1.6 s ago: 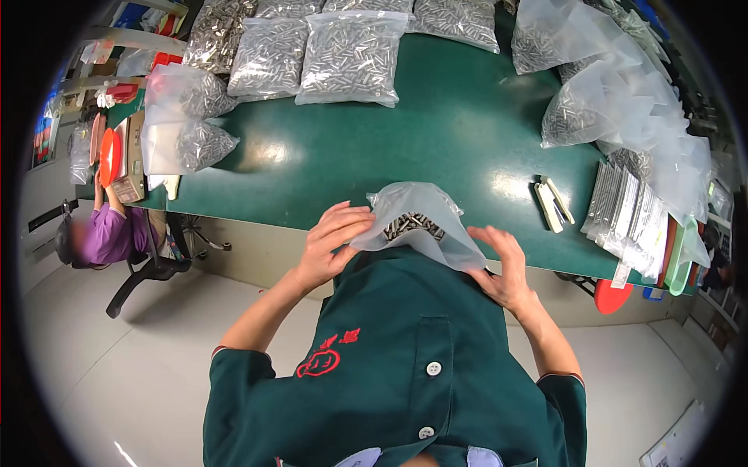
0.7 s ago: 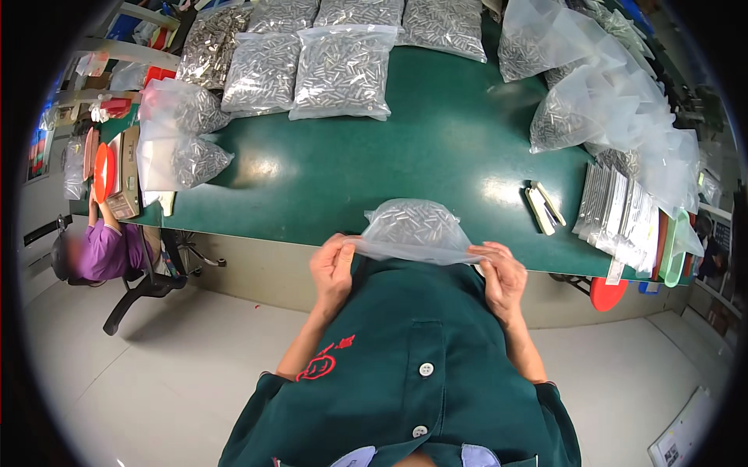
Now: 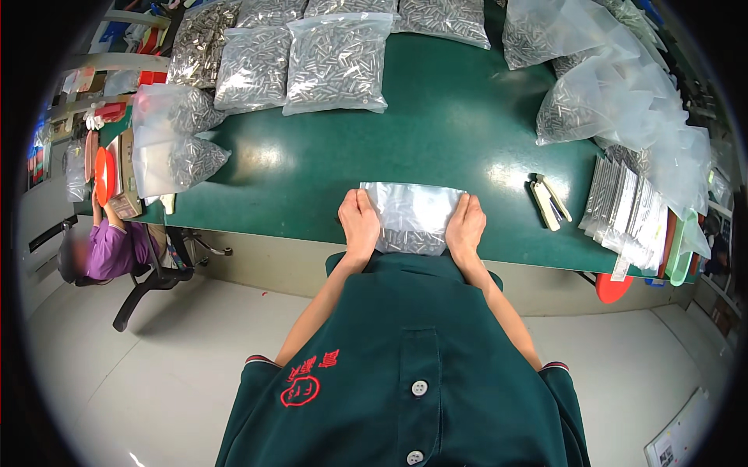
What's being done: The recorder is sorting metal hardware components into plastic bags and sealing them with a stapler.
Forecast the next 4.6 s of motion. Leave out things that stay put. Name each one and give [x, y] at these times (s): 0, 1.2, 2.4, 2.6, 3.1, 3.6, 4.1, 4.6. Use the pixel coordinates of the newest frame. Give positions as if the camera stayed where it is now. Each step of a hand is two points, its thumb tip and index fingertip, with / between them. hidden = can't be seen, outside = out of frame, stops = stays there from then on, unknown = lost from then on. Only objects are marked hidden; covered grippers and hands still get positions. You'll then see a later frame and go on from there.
left hand: [357, 191]/[362, 207] [349, 192]/[348, 185] [354, 192]/[362, 182] [354, 197]/[363, 188] [350, 203]/[350, 205] [362, 200]/[363, 205] [397, 204]/[394, 202] [421, 217]/[406, 201]
right hand: [463, 195]/[459, 207] [471, 192]/[465, 196] [468, 203]/[467, 195] [468, 203]/[467, 194] [473, 213]/[477, 211] [460, 201]/[461, 211] [472, 204]/[475, 211] [468, 208]/[471, 222]

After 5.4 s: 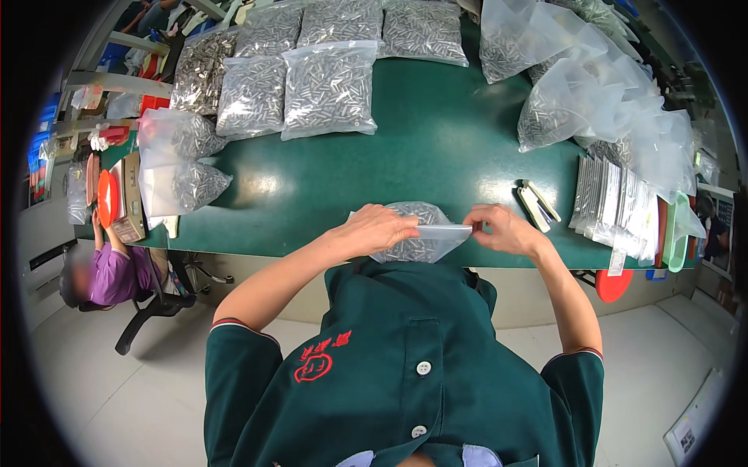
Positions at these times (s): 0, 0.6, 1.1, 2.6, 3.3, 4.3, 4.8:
cream stapler: [536, 203] [536, 203] [536, 203] [536, 203] [536, 203] [528, 183] [480, 197]
left hand: [414, 236]/[401, 232] [413, 231]/[396, 232] [380, 247]/[378, 225] [372, 224]/[372, 218] [431, 214]/[417, 216] [441, 229]/[435, 225] [443, 227]/[439, 222]
right hand: [469, 241]/[466, 232] [468, 238]/[465, 236] [463, 230]/[467, 232] [461, 219]/[462, 229] [457, 213]/[453, 223] [532, 177]/[525, 168] [470, 189]/[470, 182]

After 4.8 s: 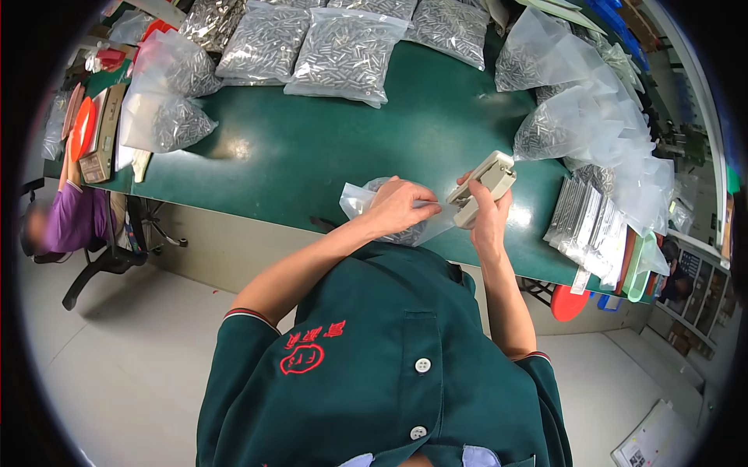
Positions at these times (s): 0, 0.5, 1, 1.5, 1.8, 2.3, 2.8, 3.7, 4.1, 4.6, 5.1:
clear plastic bag of metal pins: [404, 228] [401, 232] [405, 235] [409, 229] [409, 230] [405, 233] [393, 216] [385, 221] [382, 217] [378, 218] [401, 214]
cream stapler: [482, 188] [473, 189] [469, 186] [471, 186] [455, 184] [445, 184] [445, 181] [407, 172] [404, 170] [401, 171] [361, 165]
left hand: [434, 212]/[428, 208] [437, 213]/[433, 210] [437, 214]/[433, 211] [418, 210]/[411, 207] [417, 211]/[413, 207] [410, 206]/[415, 182] [375, 198]/[375, 192] [374, 199]/[376, 180] [349, 196]/[348, 190] [344, 192]/[343, 190] [342, 194]/[335, 190]
right hand: [472, 179]/[471, 174] [467, 180]/[464, 179] [470, 163]/[462, 174] [472, 161]/[465, 172] [453, 159]/[447, 170] [444, 159]/[437, 171] [448, 157]/[441, 170] [404, 147]/[400, 161] [404, 144]/[398, 158] [400, 146]/[397, 156] [364, 134]/[362, 150]

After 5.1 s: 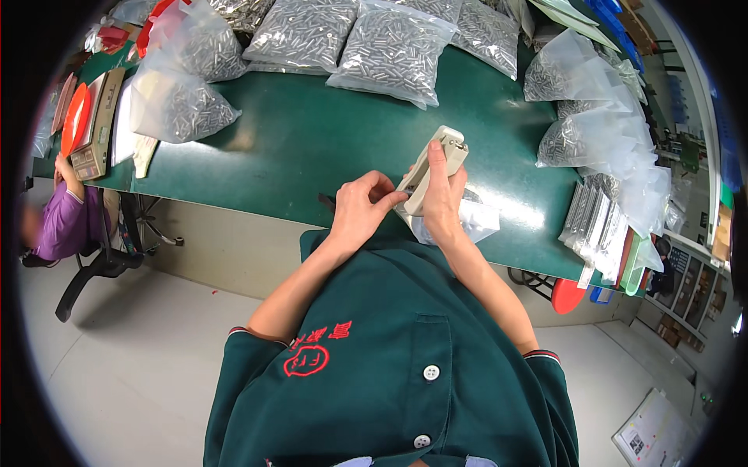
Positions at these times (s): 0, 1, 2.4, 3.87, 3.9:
clear plastic bag of metal pins: [456, 218] [445, 216] [450, 167] [469, 132] [471, 129]
cream stapler: [430, 170] [511, 160] [530, 221] stops
left hand: [396, 196]/[386, 192] [416, 211]/[410, 193] [421, 158]/[402, 164] [471, 131]/[438, 128] [471, 129]/[439, 126]
right hand: [434, 140]/[422, 153] [506, 149]/[503, 147] [479, 155]/[473, 163] [480, 140]/[483, 150] [482, 138]/[487, 149]

